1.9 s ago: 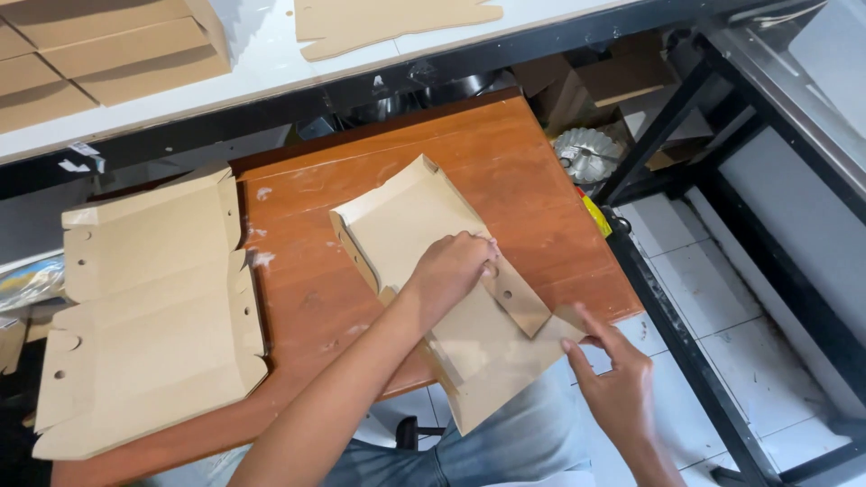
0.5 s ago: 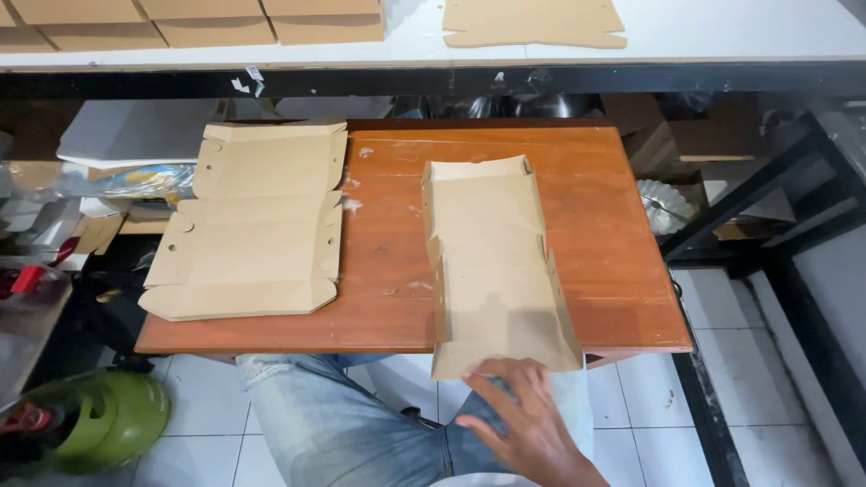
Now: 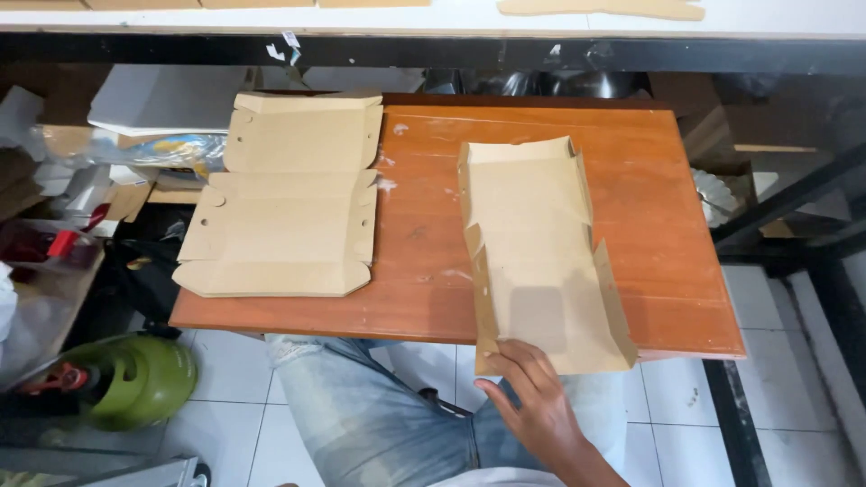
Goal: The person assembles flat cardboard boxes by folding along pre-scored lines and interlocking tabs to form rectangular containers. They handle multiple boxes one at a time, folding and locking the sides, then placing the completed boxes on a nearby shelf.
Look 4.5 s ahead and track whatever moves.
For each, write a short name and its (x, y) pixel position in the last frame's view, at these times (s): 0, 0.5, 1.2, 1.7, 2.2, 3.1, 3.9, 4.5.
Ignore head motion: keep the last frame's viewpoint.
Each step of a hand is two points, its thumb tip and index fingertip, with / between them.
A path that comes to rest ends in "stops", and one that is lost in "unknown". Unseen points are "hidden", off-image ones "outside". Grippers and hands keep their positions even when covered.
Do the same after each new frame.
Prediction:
brown cardboard folding box: (539, 254) (538, 258) (522, 249) (509, 242) (502, 243) (498, 241) (507, 239) (512, 227)
right hand: (478, 383)/(489, 363) (501, 384)/(488, 361) (502, 346)/(490, 327) (503, 343)/(494, 332) (502, 346)/(489, 336) (505, 350)/(489, 331) (585, 297)/(603, 261) (594, 305)/(593, 260)

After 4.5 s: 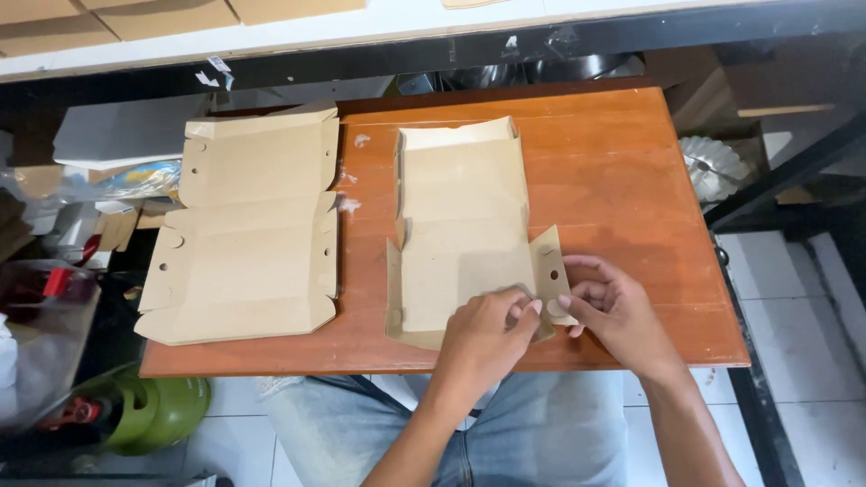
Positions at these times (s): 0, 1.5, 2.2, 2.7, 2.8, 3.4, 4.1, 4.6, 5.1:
brown cardboard folding box: (470, 233) (489, 226) (476, 230) (448, 222) (458, 231) (479, 223) (505, 273) (559, 273) (461, 265)
left hand: (537, 307)/(531, 326) (536, 316)/(517, 337) (538, 322)/(527, 333) (391, 264)/(380, 266) (391, 269)/(387, 271) (365, 250)/(379, 262) (367, 268)/(371, 293) (372, 282)/(369, 303) (363, 275)/(363, 272)
right hand: (560, 304)/(559, 257) (549, 322)/(563, 294) (545, 321)/(556, 309) (462, 261)/(454, 231) (418, 242)/(401, 211) (411, 259)/(419, 248) (444, 269)/(428, 268) (557, 306)/(531, 297) (400, 298)/(404, 276)

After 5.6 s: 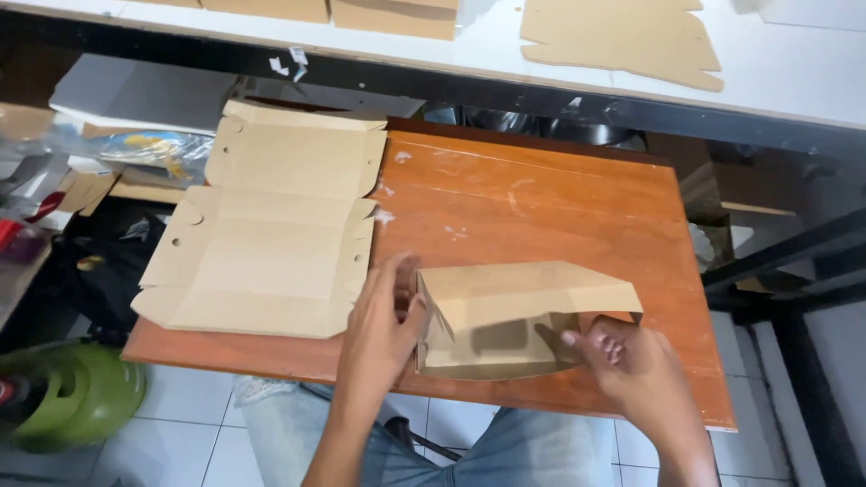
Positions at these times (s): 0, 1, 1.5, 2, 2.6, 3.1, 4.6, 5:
brown cardboard folding box: (514, 322) (507, 300) (475, 304) (528, 275) (509, 265) (566, 287) (613, 309) (612, 322)
left hand: (409, 304)/(414, 262) (608, 326)/(591, 320) (558, 432)/(547, 409) unknown
right hand: (564, 335)/(591, 370) (622, 281)/(608, 266) (624, 284)/(611, 277) (628, 295)/(627, 288) (595, 321)/(599, 273) (612, 327)/(595, 307) (545, 302)/(564, 290) (545, 307)/(547, 313)

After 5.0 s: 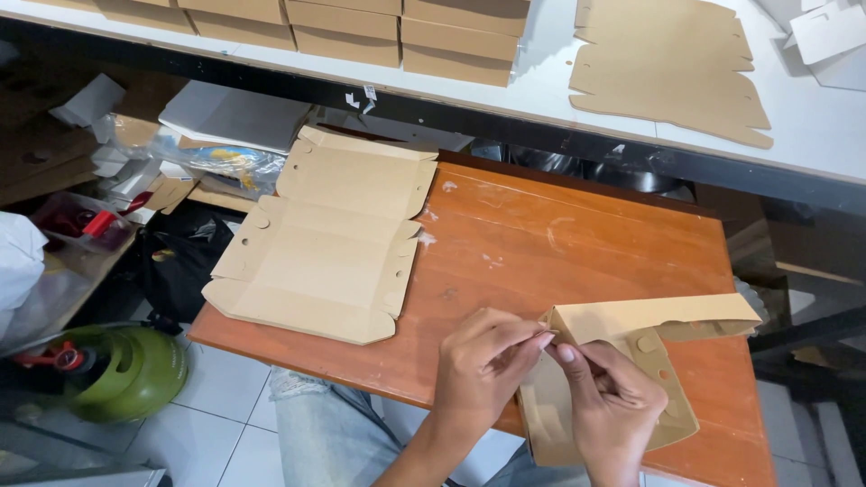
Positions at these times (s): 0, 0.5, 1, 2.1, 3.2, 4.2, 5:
brown cardboard folding box: (622, 368) (597, 357) (605, 383) (638, 364) (555, 391) (528, 384) (539, 384)
left hand: (543, 334)/(544, 332) (534, 337)/(528, 345) (541, 362)/(532, 359) (548, 372)/(566, 344) (603, 426)/(585, 394) (620, 406)/(601, 413) (623, 404)/(612, 403)
right hand: (559, 347)/(561, 353) (553, 351)/(553, 366) (558, 364)/(582, 388) (550, 360)/(539, 367) (643, 382)/(674, 356) (622, 415)/(622, 401) (605, 408)/(623, 404)

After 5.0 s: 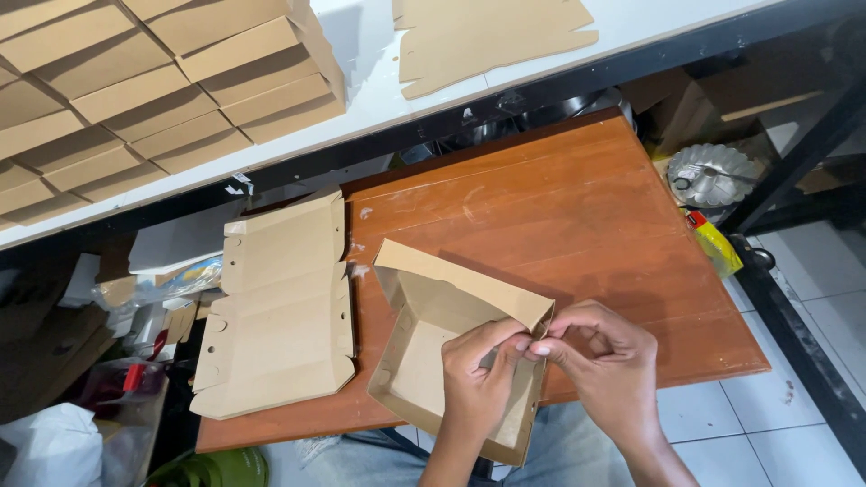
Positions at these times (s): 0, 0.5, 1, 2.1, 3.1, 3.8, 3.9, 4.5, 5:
brown cardboard folding box: (457, 349) (455, 351) (455, 346) (456, 352) (479, 350) (478, 313) (470, 316) (471, 321) (465, 317)
left hand: (526, 334)/(530, 335) (513, 332)/(523, 342) (512, 337)/(527, 319) (387, 358)/(339, 309) (402, 412)/(403, 343) (391, 366)/(409, 311) (374, 377)/(404, 302) (414, 405)/(400, 326) (422, 375)/(383, 326)
right hand: (532, 342)/(545, 331) (530, 341)/(535, 334) (525, 334)/(530, 319) (536, 298)/(525, 260) (549, 364)/(529, 291) (583, 299)/(580, 238) (567, 327)/(566, 251) (530, 305)/(534, 286) (543, 317)/(575, 273)

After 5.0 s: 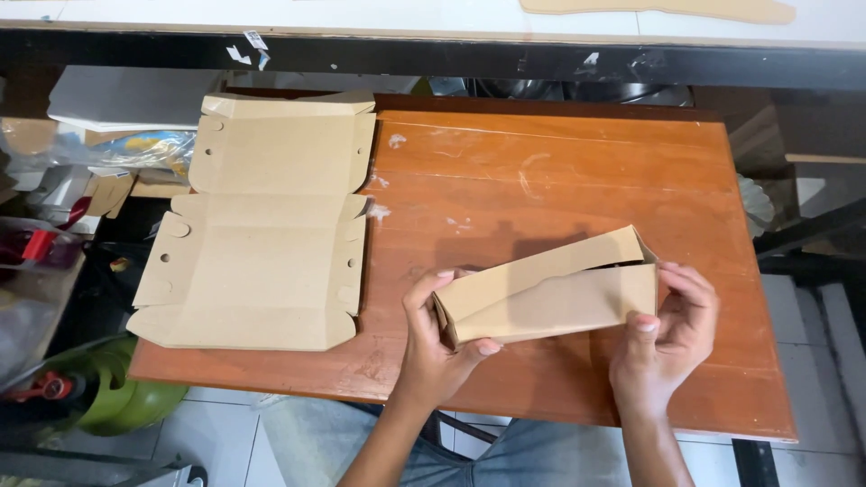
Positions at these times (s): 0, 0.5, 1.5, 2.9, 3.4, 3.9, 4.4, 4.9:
brown cardboard folding box: (548, 291) (549, 283) (542, 282) (546, 302) (560, 327) (554, 332) (551, 325) (553, 323)
left hand: (491, 344)/(445, 275) (499, 338)/(447, 259) (497, 343)/(463, 285) (492, 343)/(462, 281) (496, 339)/(484, 284) (491, 338)/(473, 277) (486, 340)/(470, 282) (479, 349)/(470, 342)
right hand: (643, 315)/(677, 275) (629, 303)/(649, 271) (617, 286)/(612, 258) (616, 300)/(642, 269) (644, 331)/(616, 301) (638, 341)/(597, 323) (629, 314)/(655, 245) (639, 341)/(630, 301)

